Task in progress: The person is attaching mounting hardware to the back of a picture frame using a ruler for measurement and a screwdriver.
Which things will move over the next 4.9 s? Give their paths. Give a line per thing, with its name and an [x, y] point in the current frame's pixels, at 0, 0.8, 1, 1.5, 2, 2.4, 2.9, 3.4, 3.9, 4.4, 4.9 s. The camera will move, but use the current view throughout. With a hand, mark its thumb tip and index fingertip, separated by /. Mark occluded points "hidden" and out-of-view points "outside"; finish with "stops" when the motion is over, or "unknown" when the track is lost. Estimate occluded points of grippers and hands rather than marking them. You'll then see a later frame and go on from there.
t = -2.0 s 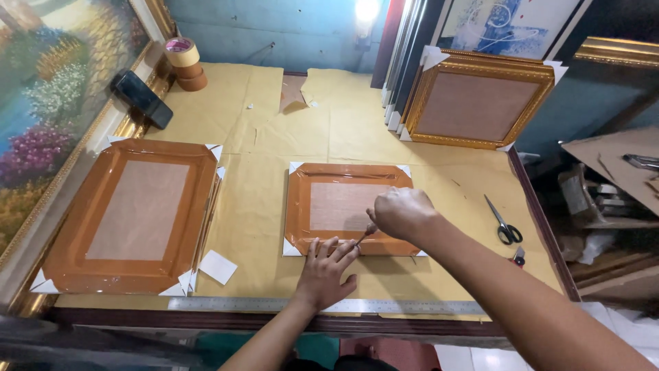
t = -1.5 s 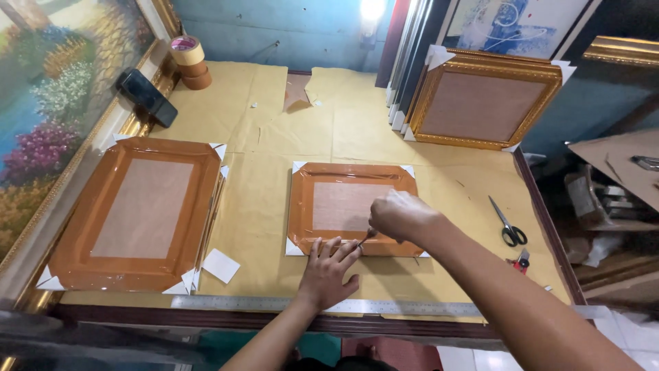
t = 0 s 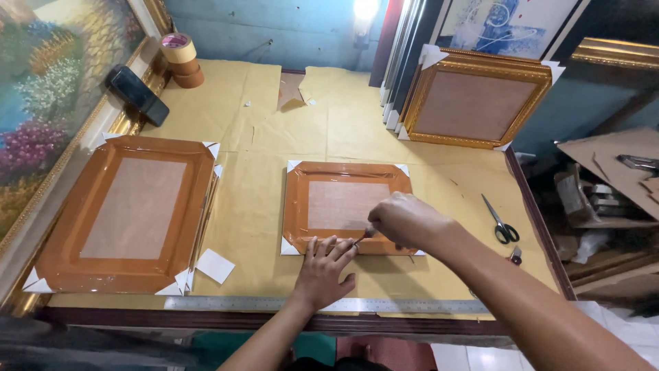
right hand: [377, 221]/[379, 239] [367, 215]/[396, 223] [392, 222]/[372, 233] [398, 226]/[368, 228] [394, 219]/[364, 224] [358, 217]/[371, 234] [373, 210]/[384, 216] [375, 213]/[379, 230] [378, 213]/[372, 236] [372, 216]/[382, 238] [387, 221]/[371, 234]

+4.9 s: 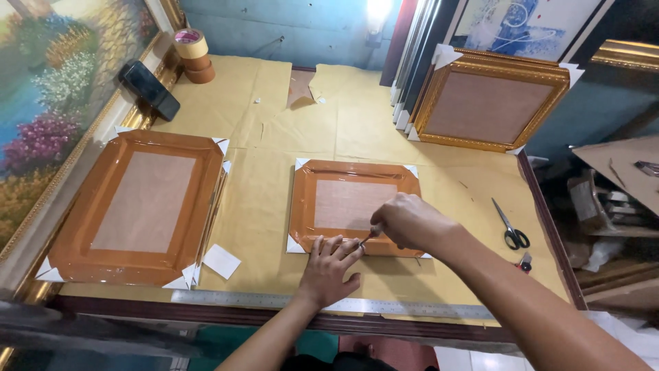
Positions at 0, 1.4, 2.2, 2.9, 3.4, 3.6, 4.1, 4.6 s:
right hand: [395, 223]/[378, 235] [372, 231]/[383, 214] [381, 234]/[374, 242] [371, 224]/[387, 235] [379, 227]/[389, 224] [375, 229]/[384, 210] [379, 225]/[405, 225] [378, 217]/[398, 230]

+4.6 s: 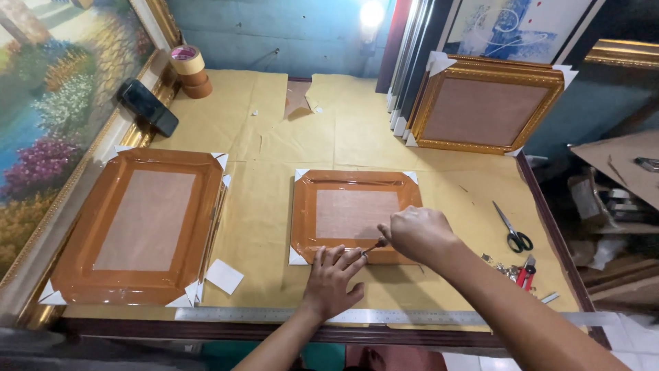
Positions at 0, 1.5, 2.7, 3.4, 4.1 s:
right hand: [379, 226]/[400, 238] [385, 225]/[387, 242] [375, 238]/[391, 236] [417, 236]/[390, 241] [383, 228]/[393, 249]

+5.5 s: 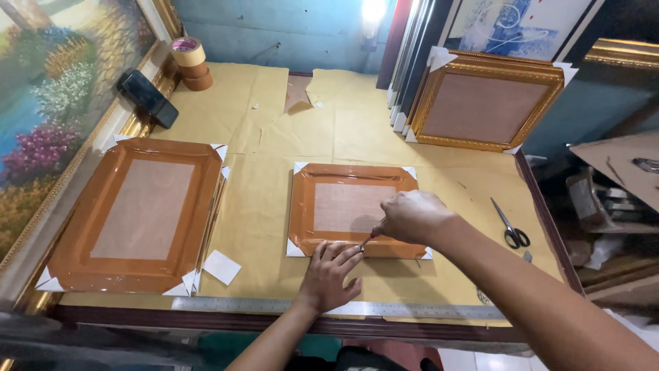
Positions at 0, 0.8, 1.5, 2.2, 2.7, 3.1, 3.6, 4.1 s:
right hand: [371, 231]/[395, 218] [379, 220]/[373, 231] [384, 228]/[379, 231] [374, 232]/[374, 229] [375, 228]/[383, 239] [381, 229]/[371, 235] [371, 220]/[380, 221] [381, 229]/[378, 231]

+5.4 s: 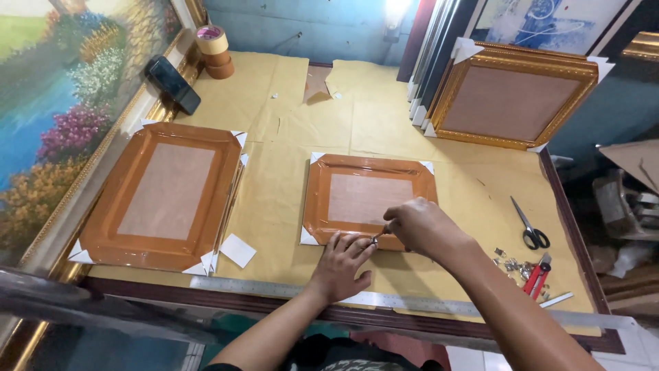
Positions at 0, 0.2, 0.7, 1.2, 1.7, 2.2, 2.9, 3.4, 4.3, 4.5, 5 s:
right hand: [397, 226]/[386, 229] [389, 226]/[397, 222] [390, 219]/[395, 221] [399, 223]/[400, 219] [395, 220]/[393, 230] [393, 207]/[396, 230] [390, 229]/[395, 197] [383, 215]/[412, 216] [386, 230]/[400, 226] [392, 220]/[407, 208] [398, 223]/[415, 221]

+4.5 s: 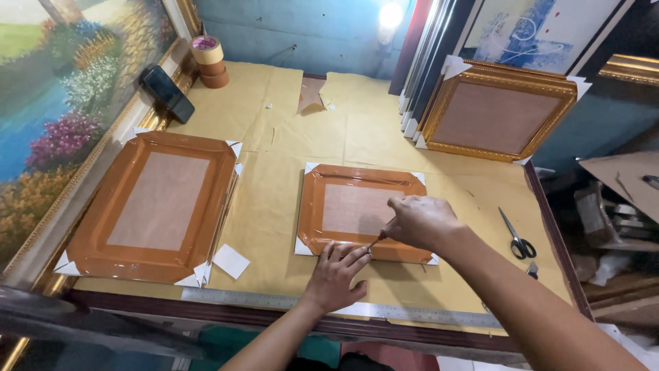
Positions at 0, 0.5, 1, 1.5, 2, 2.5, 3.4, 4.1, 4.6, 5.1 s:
right hand: [384, 229]/[399, 217] [390, 232]/[407, 230] [392, 221]/[406, 231] [387, 220]/[403, 230] [394, 223]/[402, 232] [383, 236]/[393, 228] [399, 224]/[382, 230] [394, 226]/[392, 240] [401, 226]/[401, 248] [403, 229]/[405, 244]

